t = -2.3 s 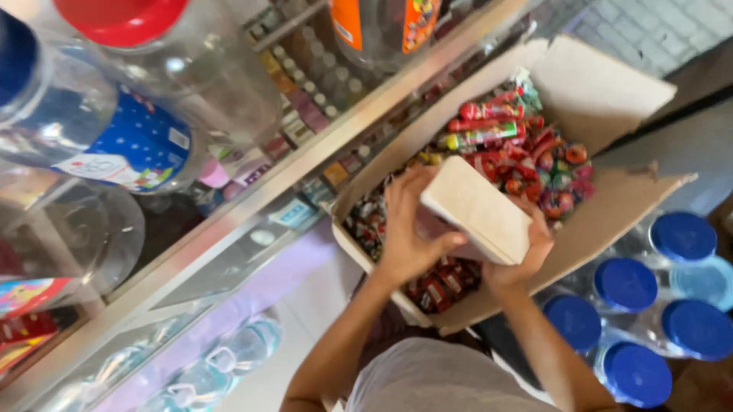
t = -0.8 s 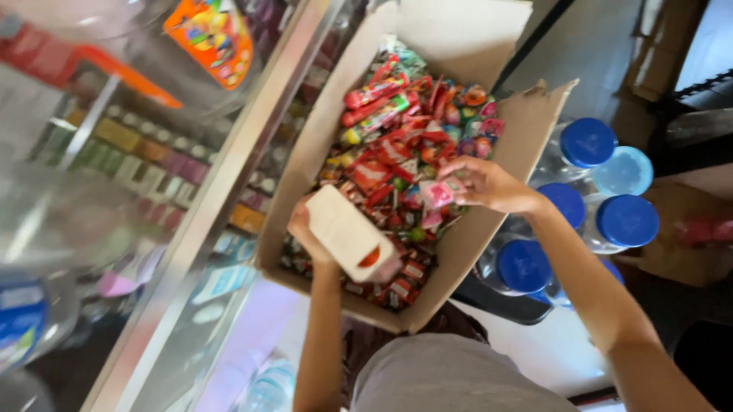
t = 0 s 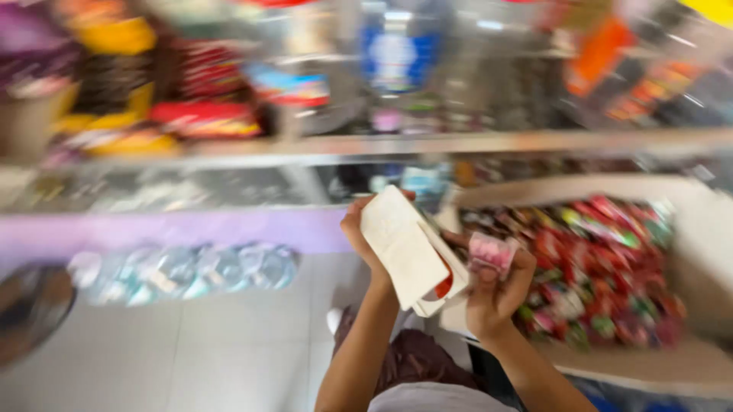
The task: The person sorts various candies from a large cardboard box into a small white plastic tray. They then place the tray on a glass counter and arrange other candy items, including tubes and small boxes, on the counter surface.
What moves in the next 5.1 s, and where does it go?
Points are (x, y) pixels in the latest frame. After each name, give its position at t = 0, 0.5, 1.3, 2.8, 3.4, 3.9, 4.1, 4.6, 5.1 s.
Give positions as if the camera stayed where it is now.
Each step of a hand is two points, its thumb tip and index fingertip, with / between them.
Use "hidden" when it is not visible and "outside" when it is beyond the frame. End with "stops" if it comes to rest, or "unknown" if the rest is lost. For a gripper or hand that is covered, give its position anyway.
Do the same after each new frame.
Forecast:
clear container with white flip lid: (412, 252) outside outside hidden hidden hidden hidden hidden hidden
small pink Tic Tac box: (491, 254) (269, 230) outside outside outside outside outside outside outside
left hand: (351, 207)/(384, 205) (154, 357)/(126, 273) outside outside outside unknown
right hand: (489, 273)/(496, 257) (271, 254)/(279, 232) outside outside outside outside outside outside outside

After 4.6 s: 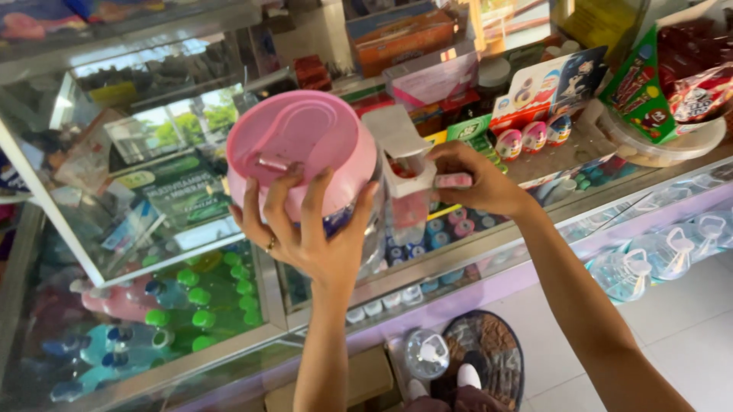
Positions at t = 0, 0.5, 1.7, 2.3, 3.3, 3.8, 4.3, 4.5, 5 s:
clear container with white flip lid: (403, 166) (419, 166) stops
small pink Tic Tac box: (454, 181) (504, 139) (510, 123) (504, 133) (507, 149) (500, 160) (499, 148) (503, 131) (490, 136)
large candy jar with pink lid: (307, 177) (347, 198) stops
left hand: (372, 182)/(331, 174) (367, 237)/(358, 236) (465, 131)/(460, 115) (470, 123)/(461, 94) (469, 118)/(465, 99) (470, 119)/(464, 102) (476, 129)/(472, 104) (485, 149)/(471, 146) (475, 175)/(470, 158)
right hand: (435, 199)/(430, 167) (506, 149)/(507, 141) (521, 126)/(513, 106) (516, 132)/(512, 113) (514, 149)/(500, 142) (509, 168)/(492, 151) (507, 153)/(505, 139) (509, 139)/(503, 124) (498, 137)/(493, 121)

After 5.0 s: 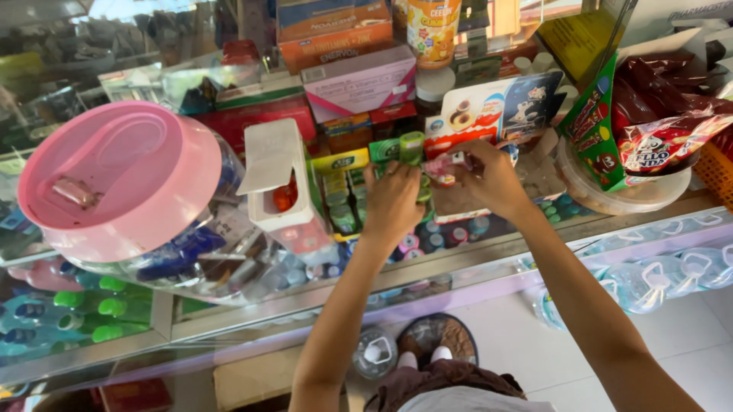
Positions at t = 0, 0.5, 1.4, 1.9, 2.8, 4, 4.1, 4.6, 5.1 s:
small pink Tic Tac box: (443, 167) hidden hidden hidden hidden hidden hidden (410, 178) (410, 178)
small green Tic Tac box: (411, 147) (411, 147) (437, 159) (424, 192) (419, 188) (425, 206) (423, 206) (419, 194) (407, 151)
left hand: (416, 200)/(415, 182) (431, 210)/(425, 185) (423, 207)/(421, 180) (406, 204)/(418, 179) (408, 199)/(413, 179) (407, 198)/(418, 171) (403, 206)/(413, 175) (414, 230)/(406, 206) (426, 236)/(417, 206)
right hand: (450, 171)/(451, 154) (435, 178)/(424, 163) (452, 161)/(450, 136) (444, 208)/(433, 186) (427, 218)/(426, 207) (435, 209)/(425, 195) (435, 211)/(422, 193) (431, 201)/(425, 182) (412, 150)/(408, 131)

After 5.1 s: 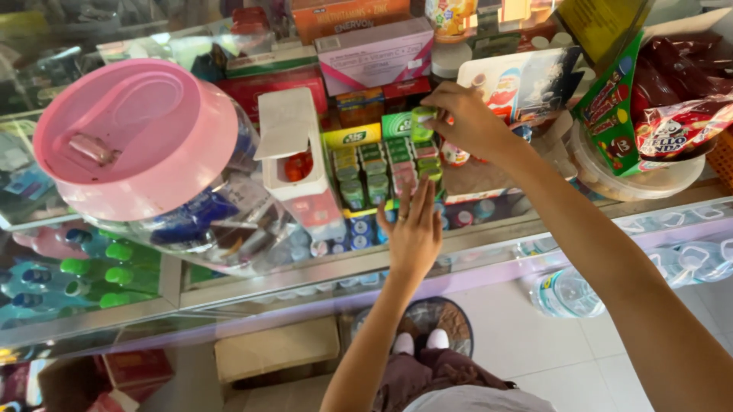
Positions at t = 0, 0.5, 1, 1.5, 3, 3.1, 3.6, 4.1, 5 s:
small green Tic Tac box: (423, 124) (435, 121) (434, 114) hidden hidden hidden hidden hidden hidden
left hand: (436, 213)/(429, 182) (444, 213)/(438, 183) (466, 178)/(465, 160) (727, 309)/(718, 295) outside outside outside outside outside
right hand: (426, 125)/(423, 104) (445, 125)/(441, 96) (541, 193)/(550, 163) outside outside outside outside outside outside

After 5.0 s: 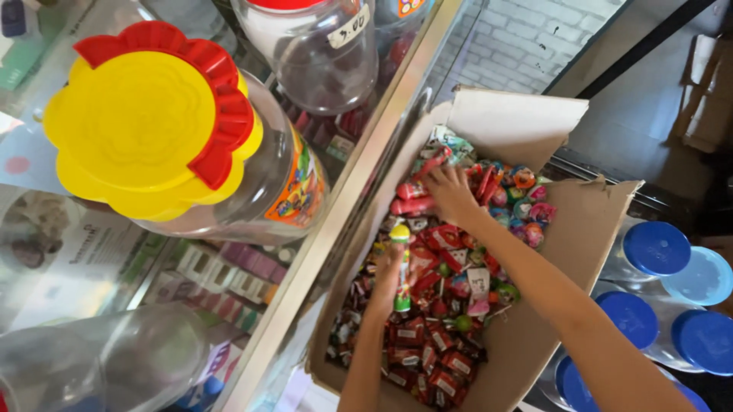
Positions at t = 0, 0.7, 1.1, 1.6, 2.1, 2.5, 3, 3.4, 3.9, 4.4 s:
green candy tube with yellow cap: (401, 269) (406, 261) (344, 327) outside outside hidden hidden hidden hidden hidden
red candy tube: (415, 206) (424, 277) (398, 330) outside outside outside hidden hidden hidden outside
red candy tube: (417, 188) (413, 280) outside outside outside hidden hidden hidden hidden hidden
left hand: (398, 247)/(415, 244) (414, 270)/(382, 236) (361, 330)/(362, 320) outside outside unknown
right hand: (428, 208)/(423, 176) (410, 307)/(426, 250) (407, 318)/(390, 292) outside outside outside unknown

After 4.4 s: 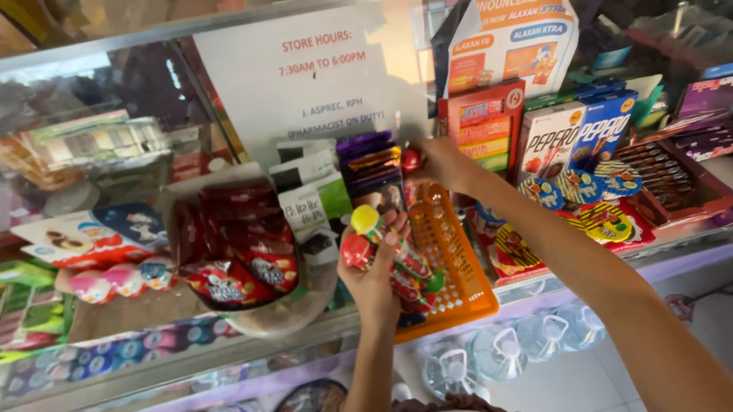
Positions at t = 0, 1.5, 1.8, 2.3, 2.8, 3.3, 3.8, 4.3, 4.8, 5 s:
green candy tube with yellow cap: (396, 246) (415, 185) (414, 189) (410, 169) (416, 161) (432, 176) (432, 176) hidden hidden hidden
red candy tube: (411, 166) (391, 185) (391, 185) (391, 185) (391, 185) (391, 185) (391, 185) hidden hidden hidden
red candy tube: (387, 272) (377, 227) (397, 210) (404, 203) (411, 203) (420, 203) (411, 191) hidden hidden hidden
left hand: (392, 233)/(374, 212) (371, 192)/(369, 193) (406, 178)/(395, 163) (401, 180)/(398, 172) (402, 173)/(402, 147) (426, 168)/(420, 170) (626, 326)/(578, 307) outside outside outside
right hand: (409, 181)/(409, 152) (409, 174)/(405, 153) (408, 171)/(404, 150) (420, 171)/(413, 162) (422, 173)/(417, 164) (452, 156)/(456, 150) (729, 276)/outside outside outside outside

